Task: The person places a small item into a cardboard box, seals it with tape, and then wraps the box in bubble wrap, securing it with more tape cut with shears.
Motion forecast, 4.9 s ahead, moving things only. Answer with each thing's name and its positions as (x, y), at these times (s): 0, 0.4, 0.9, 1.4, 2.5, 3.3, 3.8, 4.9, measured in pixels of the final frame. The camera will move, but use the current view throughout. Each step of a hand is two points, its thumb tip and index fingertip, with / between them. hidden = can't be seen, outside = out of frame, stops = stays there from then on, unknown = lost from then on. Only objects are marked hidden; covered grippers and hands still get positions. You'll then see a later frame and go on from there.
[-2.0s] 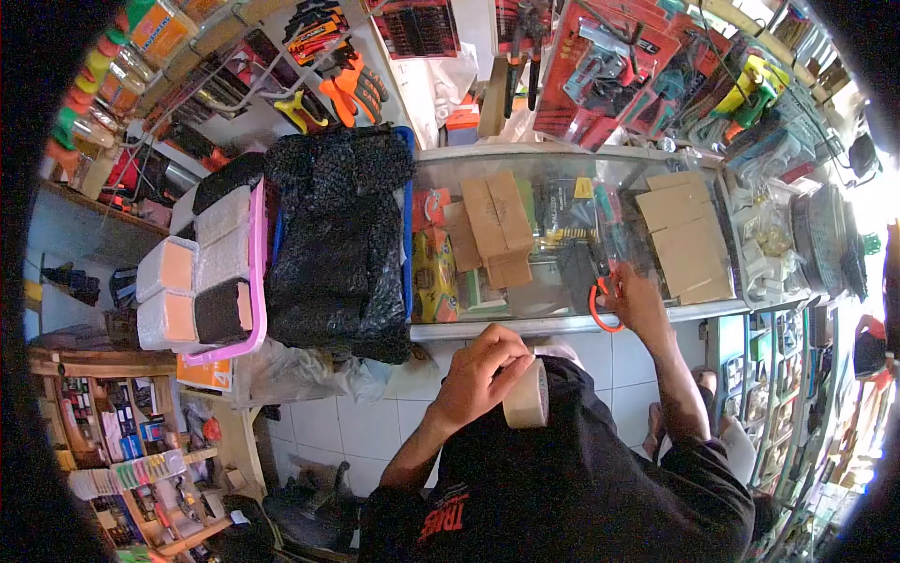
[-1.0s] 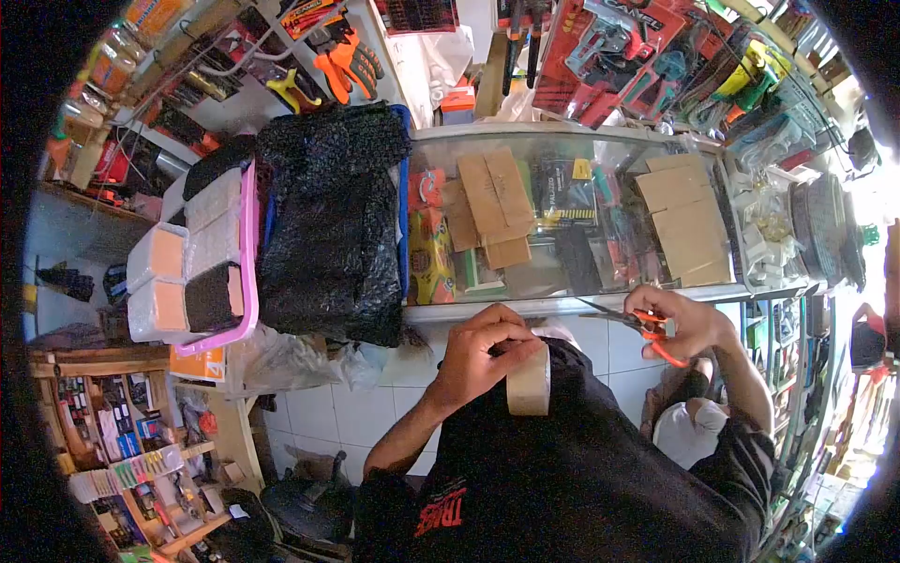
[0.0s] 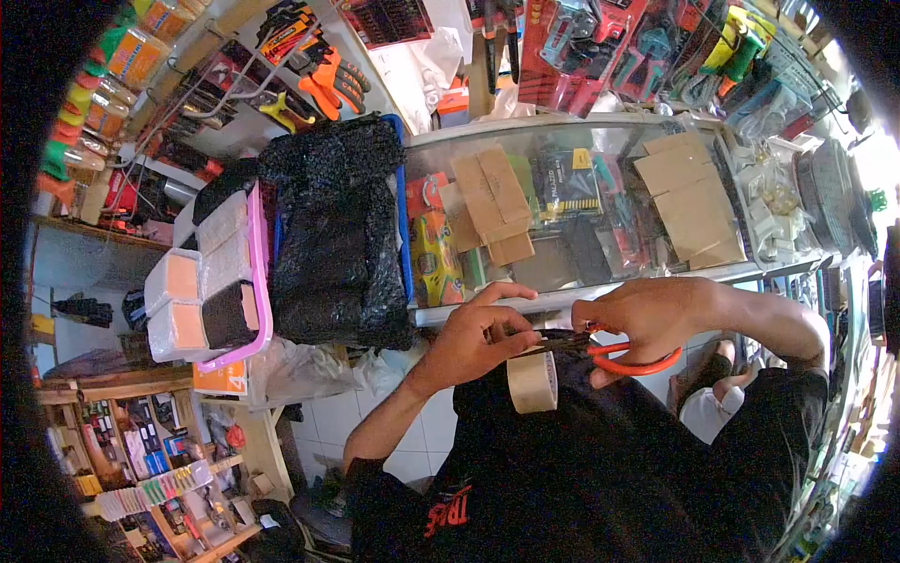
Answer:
orange-handled shears: (593, 346) (591, 342) (593, 341) (629, 324) (610, 249) (621, 244) stops
roll of clear packing tape: (533, 381) (533, 379) (534, 377) (537, 370) (445, 296) (424, 293) stops
left hand: (537, 340)/(527, 339) (537, 337)/(526, 336) (536, 332)/(527, 332) (538, 315)/(537, 309) (482, 299)/(470, 230) (489, 321)/(509, 251) (485, 310)/(509, 247) (483, 251)/(493, 202)
right hand: (594, 391)/(597, 337) (593, 386)/(591, 333) (606, 394)/(587, 327) (642, 373)/(632, 309) (618, 263)/(623, 229) (538, 264)/(540, 250) (528, 256)/(530, 241) (522, 234)/(523, 226)

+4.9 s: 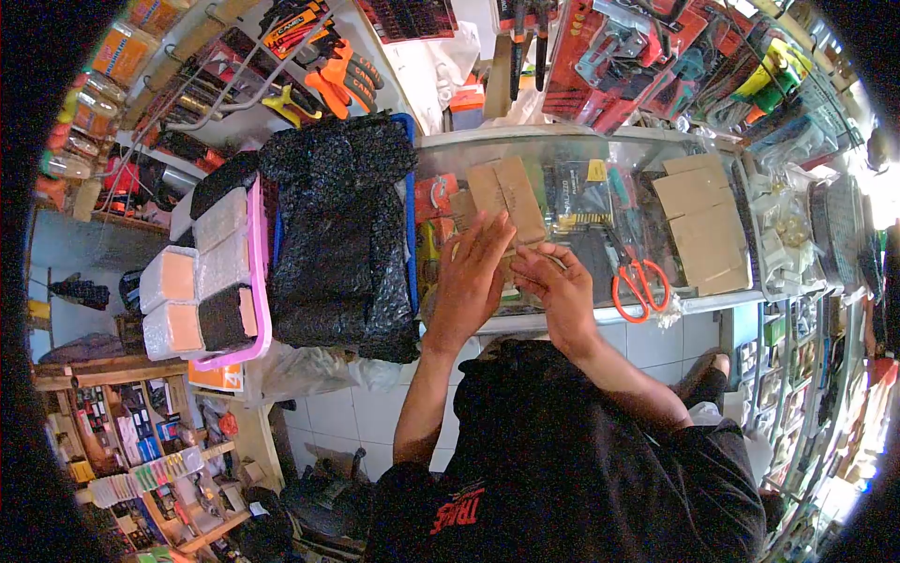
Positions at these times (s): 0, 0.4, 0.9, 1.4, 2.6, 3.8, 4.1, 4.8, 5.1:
small cardboard box: (505, 207) (505, 207) (505, 207) (505, 207) (501, 201) (515, 196) (570, 243) (558, 252) (552, 235)
left hand: (495, 269)/(510, 221) (502, 270)/(516, 233) (508, 271)/(518, 234) (503, 272)/(518, 235) (520, 236)/(511, 236) (479, 230)/(485, 196) (548, 279)/(520, 227) (542, 307)/(548, 282) (536, 294)/(538, 266)
right hand: (536, 255)/(537, 245) (538, 256)/(538, 247) (533, 254)/(536, 249) (524, 250)/(541, 256) (548, 251)/(560, 251) (575, 259)/(577, 223) (589, 283)/(589, 261) (604, 305)/(607, 273) (752, 253)/(757, 235)

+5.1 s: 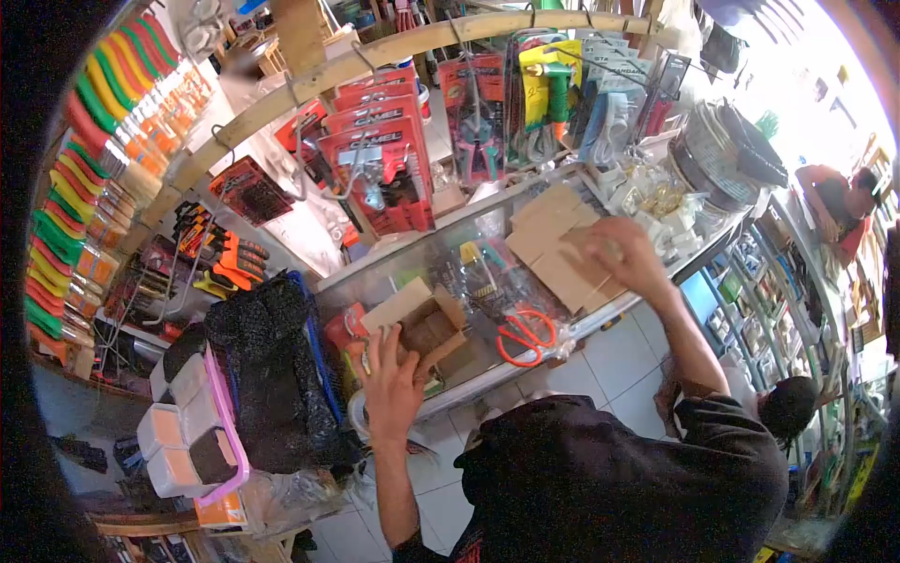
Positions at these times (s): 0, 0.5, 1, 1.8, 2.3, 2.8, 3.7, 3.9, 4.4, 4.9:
brass hardware piece in clear bag: hidden hidden (655, 193) (685, 162) (585, 247) (507, 303) (420, 338) (418, 333) (426, 341) hidden
left hand: (420, 377)/(410, 355) (433, 357)/(394, 347) (445, 356)/(406, 353) (447, 369)/(435, 350) (430, 377)/(433, 355) (430, 386)/(437, 354) (428, 383)/(434, 346) (431, 383)/(432, 345) (425, 370)/(381, 337) (419, 356)/(387, 329)
right hand: (590, 253)/(589, 235) (668, 188)/(676, 185) (659, 199)/(665, 187) (689, 163)/(691, 159) (601, 237)/(615, 215) (533, 301)/(537, 299) (444, 320)/(455, 315) (449, 315)/(460, 303) (460, 367)/(462, 339) (444, 308)/(439, 281)

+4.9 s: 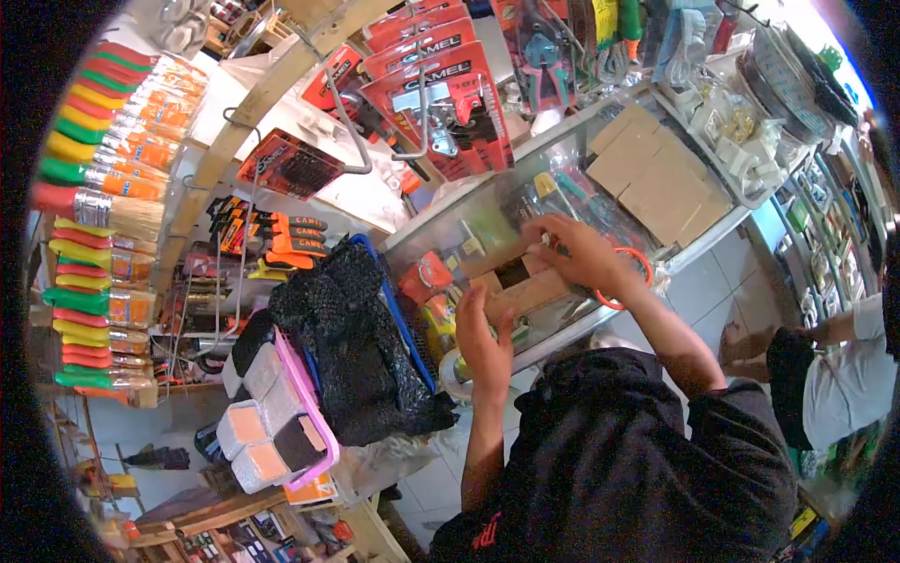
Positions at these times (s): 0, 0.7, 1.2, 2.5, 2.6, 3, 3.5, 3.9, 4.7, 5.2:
orange-handled shears: (619, 266) (619, 266) (619, 266) (619, 266) (619, 266) (619, 266) (598, 265) (601, 266) (679, 269) (686, 331)
roll of clear packing tape: (458, 372) (458, 372) (464, 368) (637, 340) (638, 350) (632, 372) (616, 379) (625, 368) stops
left hand: (514, 311)/(475, 285) (511, 313)/(486, 287) (495, 368)/(465, 358) (613, 324)/(609, 325) (616, 335)/(612, 333) (619, 356)/(615, 349) (601, 359)/(593, 349) (608, 343)/(603, 342) (603, 336)/(610, 341) (612, 349)/(609, 344)
right hand: (537, 255)/(527, 226) (546, 267)/(531, 248) (574, 263)/(564, 247) (649, 364)/(656, 351) (653, 372)/(654, 363) (666, 392)/(652, 382) (606, 286)/(611, 261) (600, 279)/(612, 254) (685, 303)/(663, 250) (703, 365)/(675, 324)

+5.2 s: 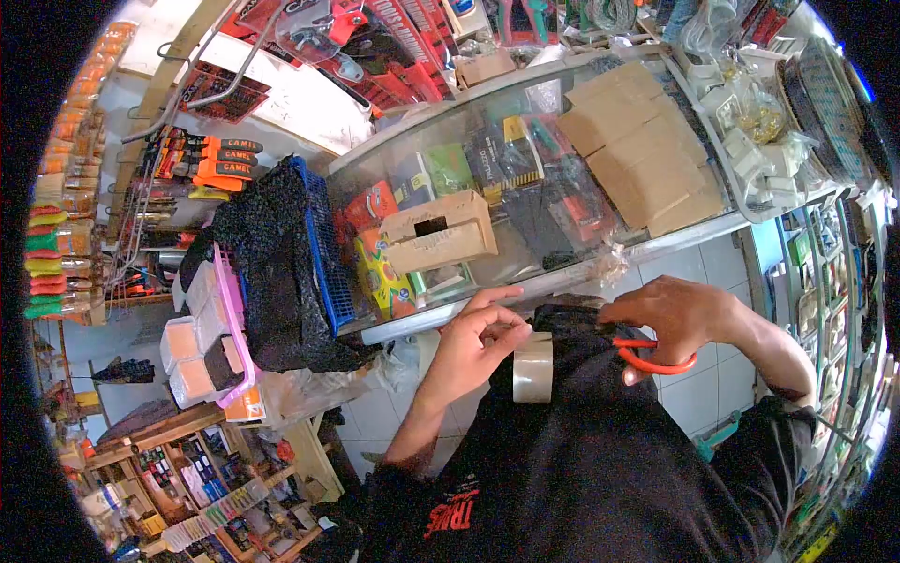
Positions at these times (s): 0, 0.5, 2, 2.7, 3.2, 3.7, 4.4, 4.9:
orange-handled shears: (619, 342) (595, 338) (591, 336) (609, 332) (576, 241) (523, 235) (520, 246) (520, 246)
roll of clear packing tape: (532, 367) (531, 374) (535, 379) (534, 378) (540, 350) (407, 310) (384, 307) (384, 307)
left hand: (524, 334)/(523, 327) (521, 339)/(518, 334) (524, 340)/(518, 332) (519, 335)/(518, 331) (557, 382)/(520, 290) (429, 329)/(395, 279) (355, 354)/(463, 291) (370, 354)/(483, 303)
right hand: (627, 391)/(612, 327) (611, 397)/(603, 336) (604, 382)/(606, 334) (628, 397)/(611, 327) (582, 253)/(589, 222) (534, 229)/(539, 202) (499, 278)/(491, 235) (495, 301)/(484, 261)

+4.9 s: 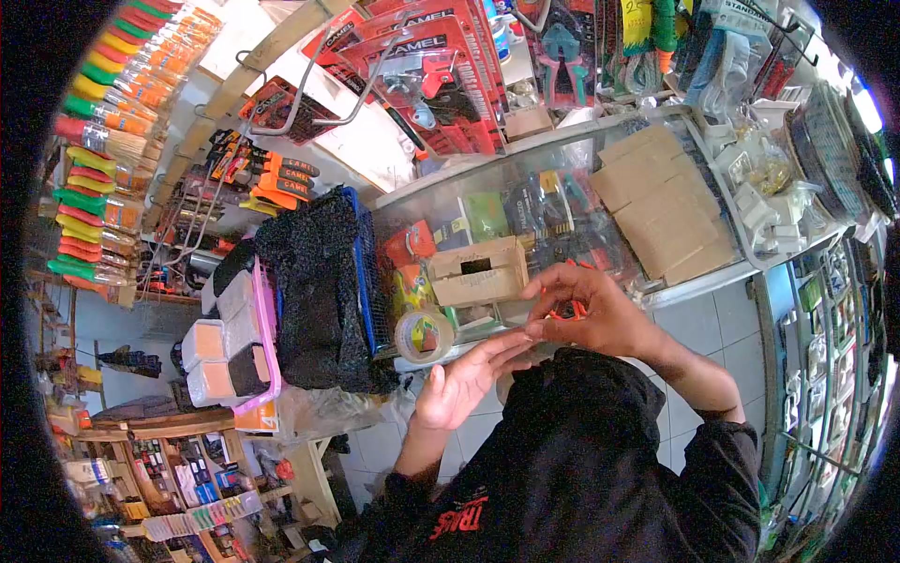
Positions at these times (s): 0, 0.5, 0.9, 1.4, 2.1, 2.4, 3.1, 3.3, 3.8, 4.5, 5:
left hand: (426, 367)/(523, 334) (518, 327)/(485, 271) (520, 295)/(495, 249) (519, 297)/(502, 254) (519, 296)/(506, 258) (519, 296)/(505, 257) (516, 297)/(510, 254) stops
right hand: (535, 332)/(528, 297) (551, 268)/(553, 245) (558, 250)/(555, 234) (560, 264)/(550, 252) (554, 273)/(542, 263) (554, 271)/(542, 262) (553, 268)/(539, 263) (553, 266)/(540, 264) (546, 259)/(541, 259) (525, 262)/(528, 271) (522, 263)/(527, 275)

